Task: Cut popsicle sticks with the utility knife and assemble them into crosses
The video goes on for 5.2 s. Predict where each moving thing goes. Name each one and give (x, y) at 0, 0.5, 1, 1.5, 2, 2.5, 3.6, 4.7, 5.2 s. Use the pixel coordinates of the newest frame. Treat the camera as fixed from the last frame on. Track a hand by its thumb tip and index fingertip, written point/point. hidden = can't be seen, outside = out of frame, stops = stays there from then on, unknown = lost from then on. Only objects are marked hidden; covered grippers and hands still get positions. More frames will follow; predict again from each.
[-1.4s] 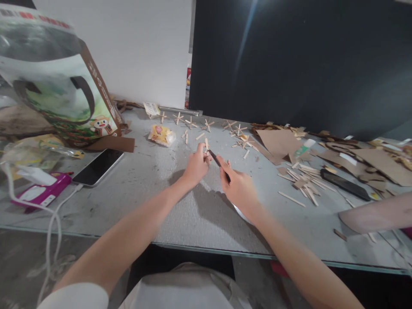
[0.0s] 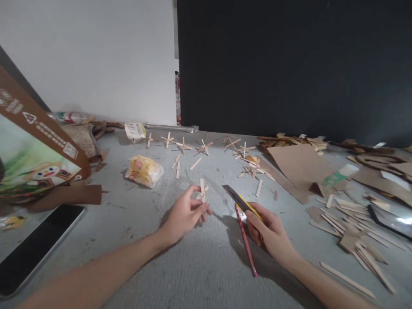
yellow and black utility knife: (244, 205) (244, 206) (243, 216) (245, 211) (245, 209) (245, 211) (243, 213) (236, 209) (234, 210)
wooden popsicle stick: (203, 192) (205, 192) (206, 191) (210, 201) (214, 211) (211, 222) (210, 212) (210, 215) (210, 216)
left hand: (213, 203)/(203, 195) (213, 202)/(203, 198) (213, 202)/(204, 200) (208, 204)/(207, 210) (209, 210)/(213, 216) (207, 215)/(206, 203) (214, 226)/(213, 191) (214, 226)/(214, 191) (217, 229)/(216, 192)
right hand: (245, 209)/(240, 215) (245, 210)/(241, 220) (241, 218)/(232, 207) (245, 214)/(235, 205) (244, 212)/(237, 215) (244, 214)/(239, 219) (237, 218)/(230, 213) (229, 212)/(223, 213) (227, 215)/(221, 213)

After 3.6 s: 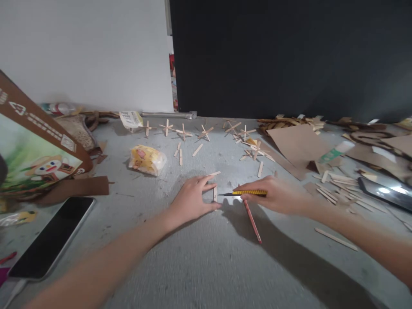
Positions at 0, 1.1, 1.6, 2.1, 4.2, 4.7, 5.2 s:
yellow and black utility knife: (247, 192) (240, 189) (239, 190) hidden hidden (228, 190) (235, 189)
right hand: (242, 196)/(234, 194) (234, 192)/(227, 194) (233, 194)/(226, 193) unknown

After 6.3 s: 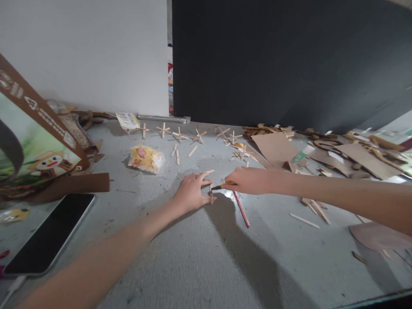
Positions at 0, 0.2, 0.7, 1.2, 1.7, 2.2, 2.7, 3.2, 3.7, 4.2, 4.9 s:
yellow and black utility knife: (229, 184) (229, 184) (228, 184) (219, 186) (216, 188) (219, 186) (224, 185) (236, 187) (236, 183) (234, 180) (236, 178)
left hand: (216, 199)/(213, 173) (216, 199)/(213, 173) (216, 200)/(214, 173) (217, 202)/(213, 174) (216, 202)/(213, 174) (217, 202)/(214, 174) (217, 203)/(214, 173) (215, 201)/(213, 173) (215, 200)/(212, 174) (206, 193)/(206, 199) (208, 188)/(212, 188)
right hand: (222, 187)/(237, 193) (222, 187)/(237, 193) (224, 186)/(235, 193) (219, 187)/(231, 189) (219, 189)/(229, 192) (220, 189)/(235, 195) (220, 189)/(237, 190) (221, 187)/(240, 189) (223, 180)/(238, 189) (231, 179)/(229, 185) (233, 178)/(230, 182)

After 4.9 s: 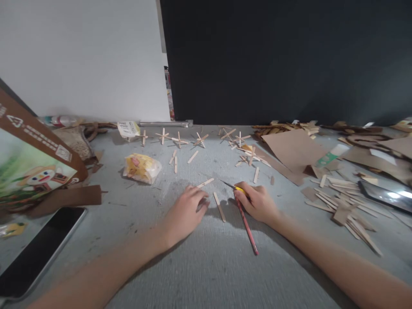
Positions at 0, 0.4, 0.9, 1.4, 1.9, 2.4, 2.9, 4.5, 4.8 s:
yellow and black utility knife: (239, 190) (238, 190) (236, 200) (232, 202) (232, 202) (232, 202) (232, 203) (229, 201) (248, 212)
left hand: (207, 201)/(211, 201) (223, 221)/(221, 208) (222, 221)/(219, 199) stops
right hand: (236, 190)/(234, 194) (234, 189)/(234, 195) (232, 202)/(241, 203) (228, 203)/(240, 205) (229, 203)/(239, 205) (229, 204)/(239, 205) (235, 207)/(237, 203) (228, 207)/(239, 209) (227, 216)/(244, 219)

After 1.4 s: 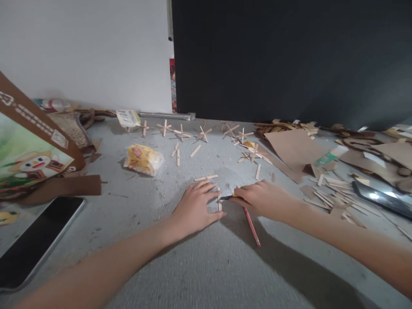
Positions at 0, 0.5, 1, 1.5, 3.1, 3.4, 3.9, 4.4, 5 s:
yellow and black utility knife: (234, 197) (234, 196) (234, 196) (234, 198) (232, 195) (252, 206) (253, 207) (230, 196) (226, 196)
right hand: (231, 198)/(242, 199) (231, 197)/(241, 200) (232, 198)/(241, 200) (237, 201)/(239, 198) (231, 201)/(241, 203) (231, 210)/(248, 213) (226, 200)/(246, 210) (223, 205)/(220, 203) (222, 203)/(224, 207)

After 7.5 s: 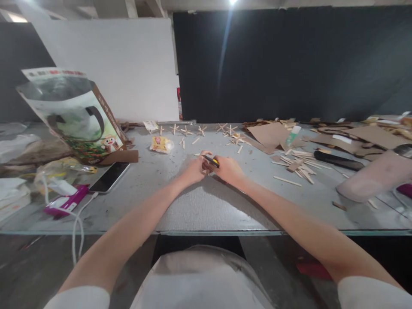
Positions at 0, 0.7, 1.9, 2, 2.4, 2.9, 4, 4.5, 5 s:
yellow and black utility knife: (214, 161) (219, 160) (230, 155) (230, 155) (230, 155) (225, 155) (230, 155) stops
left hand: (210, 172)/(213, 157) (210, 170)/(215, 155) (221, 163)/(225, 153) (221, 162)/(225, 154) (221, 162)/(223, 153) (216, 162)/(210, 145) (219, 174)/(225, 153) stops
right hand: (210, 165)/(212, 166) (214, 162)/(214, 166) (214, 155)/(217, 161) (215, 154)/(218, 161) (217, 154)/(218, 160) (214, 156)/(219, 155) (217, 154)/(218, 159) stops

